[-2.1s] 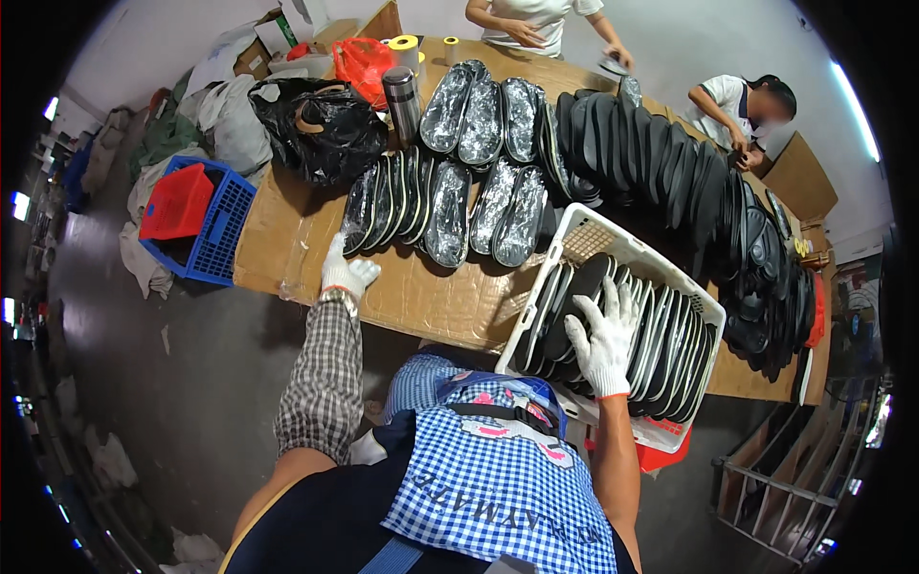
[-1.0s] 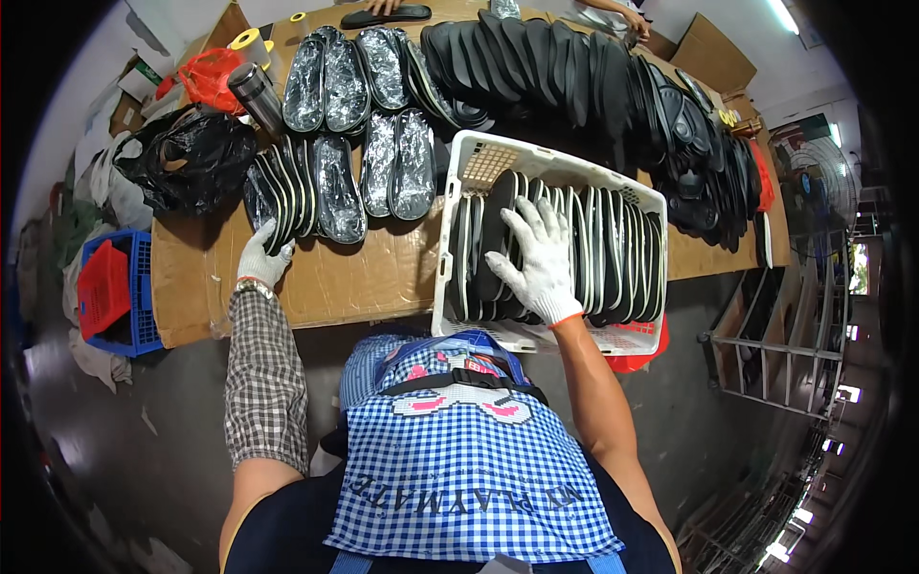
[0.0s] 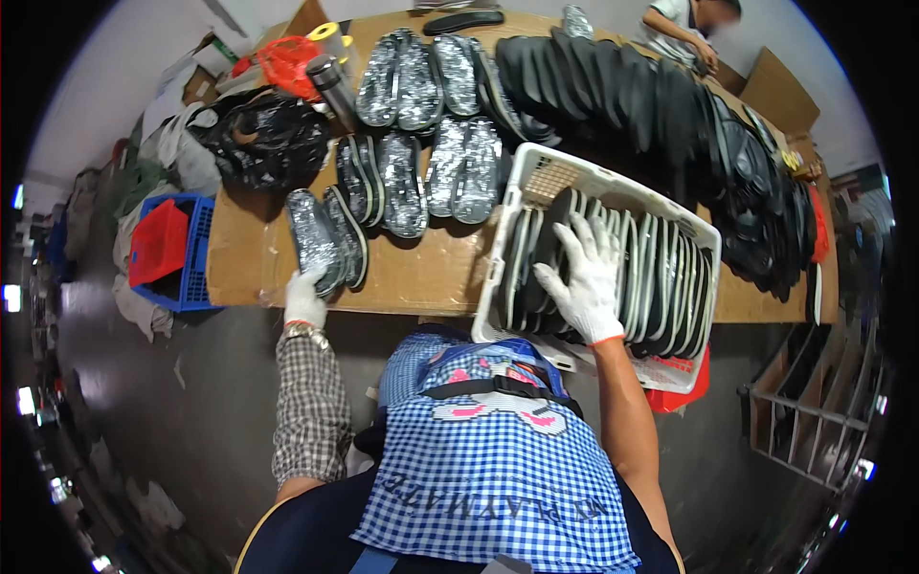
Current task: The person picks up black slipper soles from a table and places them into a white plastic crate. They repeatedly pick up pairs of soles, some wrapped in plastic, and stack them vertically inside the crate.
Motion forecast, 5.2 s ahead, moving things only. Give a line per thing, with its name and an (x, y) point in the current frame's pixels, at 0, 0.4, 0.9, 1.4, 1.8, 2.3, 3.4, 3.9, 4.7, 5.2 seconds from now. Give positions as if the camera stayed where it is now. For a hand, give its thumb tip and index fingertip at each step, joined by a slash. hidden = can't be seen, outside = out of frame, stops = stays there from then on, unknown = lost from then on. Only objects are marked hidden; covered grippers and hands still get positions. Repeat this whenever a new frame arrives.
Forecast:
plastic-wrapped black sole pair: (313, 241) (415, 207) (550, 218) (537, 241) (541, 239) (527, 256) (522, 256) (526, 256) (532, 249) (561, 252)
plastic-wrapped black sole pair: (346, 237) (346, 237) (346, 237) (346, 237) (346, 237) (347, 226) (332, 229) (393, 266) (525, 305) (520, 308)
left hand: (320, 264)/(320, 256) (396, 250)/(373, 200) (510, 273)/(524, 217) (535, 316)/(529, 252) (538, 311)/(534, 255) (384, 262)/(351, 234) (331, 262)/(326, 250) (311, 259)/(329, 245) (432, 270)/(445, 266) (438, 278)/(447, 272)
right hand: (540, 270)/(560, 227) (540, 267)/(560, 228) (538, 266)/(560, 226) (554, 259)/(560, 225) (539, 233)/(537, 209) (527, 250)/(535, 217) (524, 245)/(530, 216) (525, 246)/(530, 219) (520, 239)/(523, 218) (578, 239)/(581, 218)

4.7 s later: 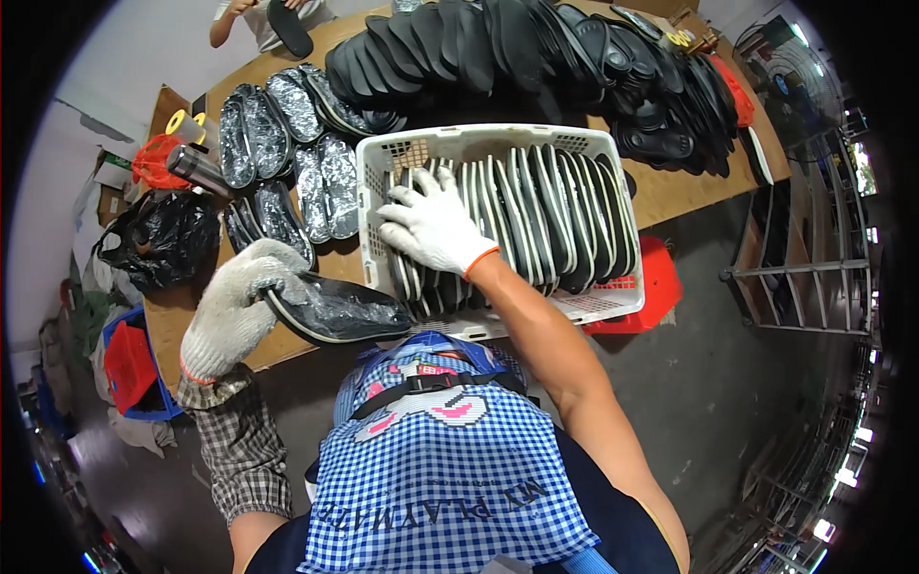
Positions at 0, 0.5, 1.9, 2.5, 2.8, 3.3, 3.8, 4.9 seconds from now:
plastic-wrapped black sole pair: (406, 237) (422, 228) (408, 202) (386, 223) (394, 239) (389, 231) stops
plastic-wrapped black sole pair: (339, 309) (338, 314) (306, 328) (308, 325) (291, 320) (271, 296) (287, 295) (374, 292)
left hand: (288, 305)/(294, 297) (299, 308)/(301, 301) (268, 327)/(280, 318) (282, 328)/(286, 319) (247, 323)/(260, 312) (233, 308)/(238, 288) (262, 311)/(262, 287) (369, 301)/(365, 256)
right hand: (387, 233)/(387, 212) (431, 209)/(431, 187) (405, 136)/(416, 143) (361, 166)/(388, 154) (387, 223)/(396, 206) (393, 270)/(405, 261) (415, 271)/(402, 266) (403, 273)/(399, 267)

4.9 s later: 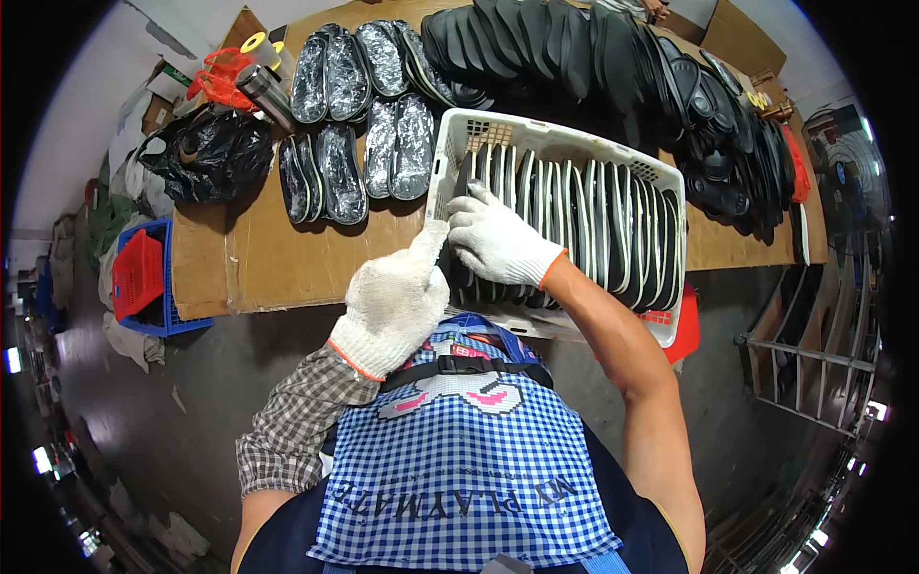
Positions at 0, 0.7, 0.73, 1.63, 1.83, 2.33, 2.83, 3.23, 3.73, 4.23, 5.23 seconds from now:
plastic-wrapped black sole pair: (444, 265) (433, 273) (433, 273) (436, 290) stops
plastic-wrapped black sole pair: (294, 179) (294, 179) (294, 179) (294, 178) (288, 180) (283, 193) (400, 134) (425, 177) (462, 180) (453, 183) (461, 176)
left hand: (431, 272)/(437, 226) (431, 283)/(431, 235) (434, 287)/(432, 236) (323, 217)/(314, 198) (305, 224)/(304, 215) (258, 223)/(269, 209) (326, 139)/(391, 115) (342, 226)/(354, 217) (346, 240)/(346, 231) (326, 233)/(333, 234) (427, 265)/(430, 242)
right hand: (461, 252)/(459, 245) (457, 283)/(455, 251) (458, 286)/(454, 251) (497, 277)/(498, 260) (508, 272)/(511, 256) (498, 242)/(499, 201) (452, 131)/(441, 100) (459, 154)/(435, 156) (475, 142)/(462, 153) (488, 175)/(459, 144) (442, 208)/(461, 132)

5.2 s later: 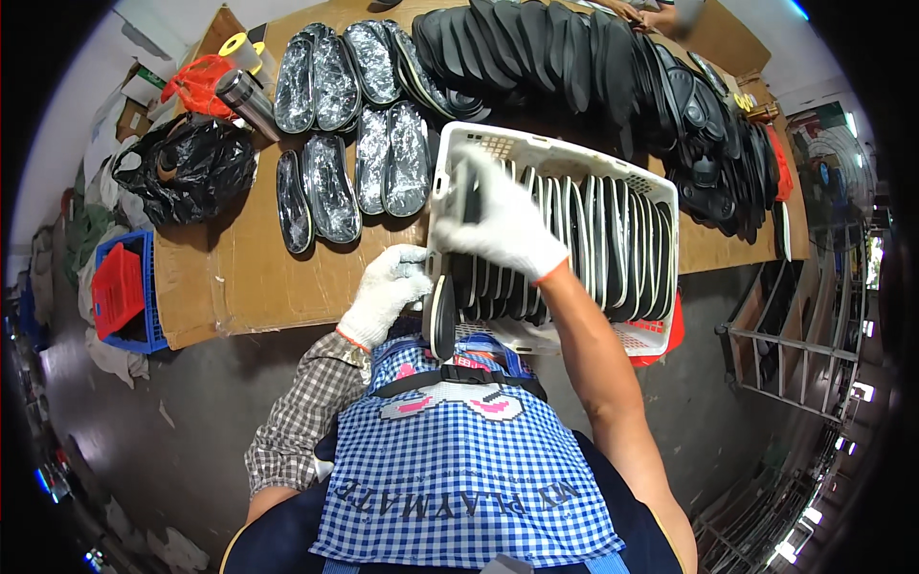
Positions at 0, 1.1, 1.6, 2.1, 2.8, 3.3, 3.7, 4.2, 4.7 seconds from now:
plastic-wrapped black sole pair: (441, 317) (428, 304) (435, 312) (447, 318) stops
plastic-wrapped black sole pair: (293, 202) (293, 202) (293, 202) (288, 202) (290, 107) (584, 190) (466, 77) (461, 120) (459, 148)
left hand: (425, 283)/(425, 259) (413, 285)/(419, 275) (398, 286)/(402, 276) (312, 242)/(308, 231) (255, 238)/(244, 165) (452, 244)/(474, 190) (433, 122)/(428, 105) (450, 111)/(427, 127) (458, 149)/(431, 153)
right hand: (443, 229)/(461, 148) (415, 336)/(418, 261) (420, 347)/(410, 254) (508, 302)/(529, 243) (543, 235)/(559, 178) (652, 168)/(613, 127) (539, 91)/(522, 103) (510, 142)/(523, 117) (515, 176)/(517, 154)

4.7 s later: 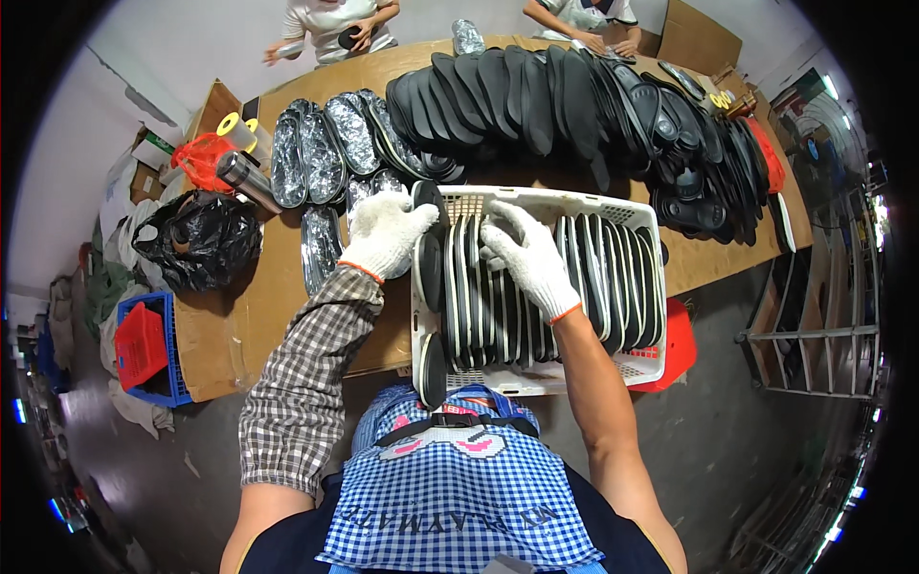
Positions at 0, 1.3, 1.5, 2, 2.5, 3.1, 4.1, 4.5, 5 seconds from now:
stack of wrapped black soles: (320, 247) (320, 247) (320, 247) (320, 247) (320, 247) (338, 250) (337, 318) (575, 339) (559, 306)
left hand: (432, 212)/(411, 217) (423, 304)/(419, 265) (435, 310)/(426, 265) (440, 306)/(433, 258) (363, 274)/(326, 253) (345, 261)/(338, 246) (348, 371)/(289, 298) (575, 391)/(541, 292) (542, 343)/(506, 263)
right hand: (484, 230)/(488, 208) (419, 309)/(431, 212) (418, 281)/(432, 211) (421, 291)/(436, 211) (455, 295)/(495, 225) (536, 343)/(571, 314) (579, 327)/(564, 270) (648, 324)/(581, 274) (591, 273)/(564, 246)

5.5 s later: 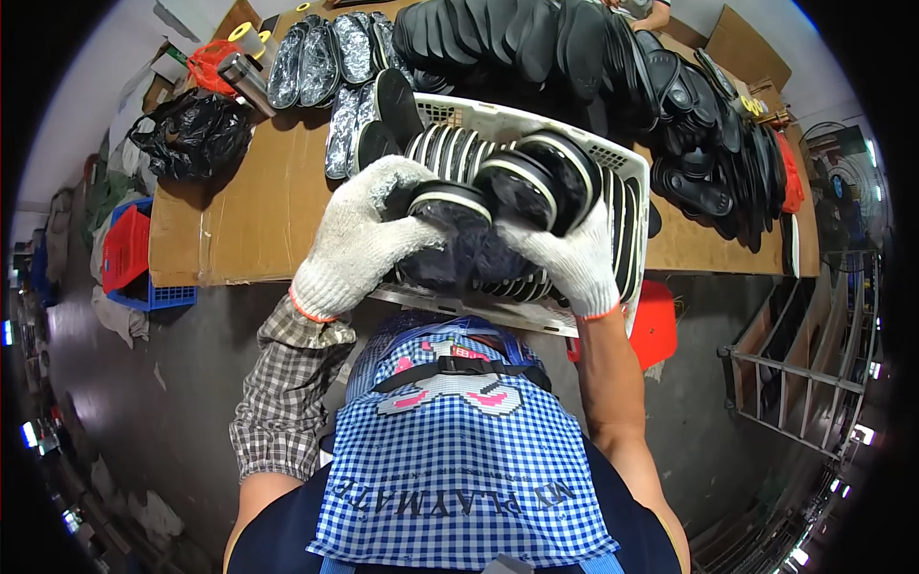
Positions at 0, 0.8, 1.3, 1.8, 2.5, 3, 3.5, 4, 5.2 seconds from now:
stack of wrapped black soles: (495, 212) (510, 290) (460, 297) (516, 301) (502, 311) (467, 308) stops
double stack of wrapped black soles: (347, 129) (347, 129) (347, 129) (347, 129) (347, 129) (347, 129) (374, 131) (351, 164) (497, 133)
left hand: (437, 233)/(435, 189) (400, 315)/(447, 288) (386, 306)/(415, 277) (478, 329)/(479, 300) (473, 324)/(473, 297) (326, 166)/(291, 166) (382, 159)/(330, 158) (343, 191)/(349, 184) (435, 241)/(416, 178)
right hand: (492, 229)/(522, 149) (522, 317)/(547, 235) (471, 320)/(469, 270) (525, 308)/(520, 263) (519, 332)/(520, 293) (610, 294)/(609, 270) (592, 310)/(598, 287) (586, 310)/(587, 290) (680, 324)/(690, 292)

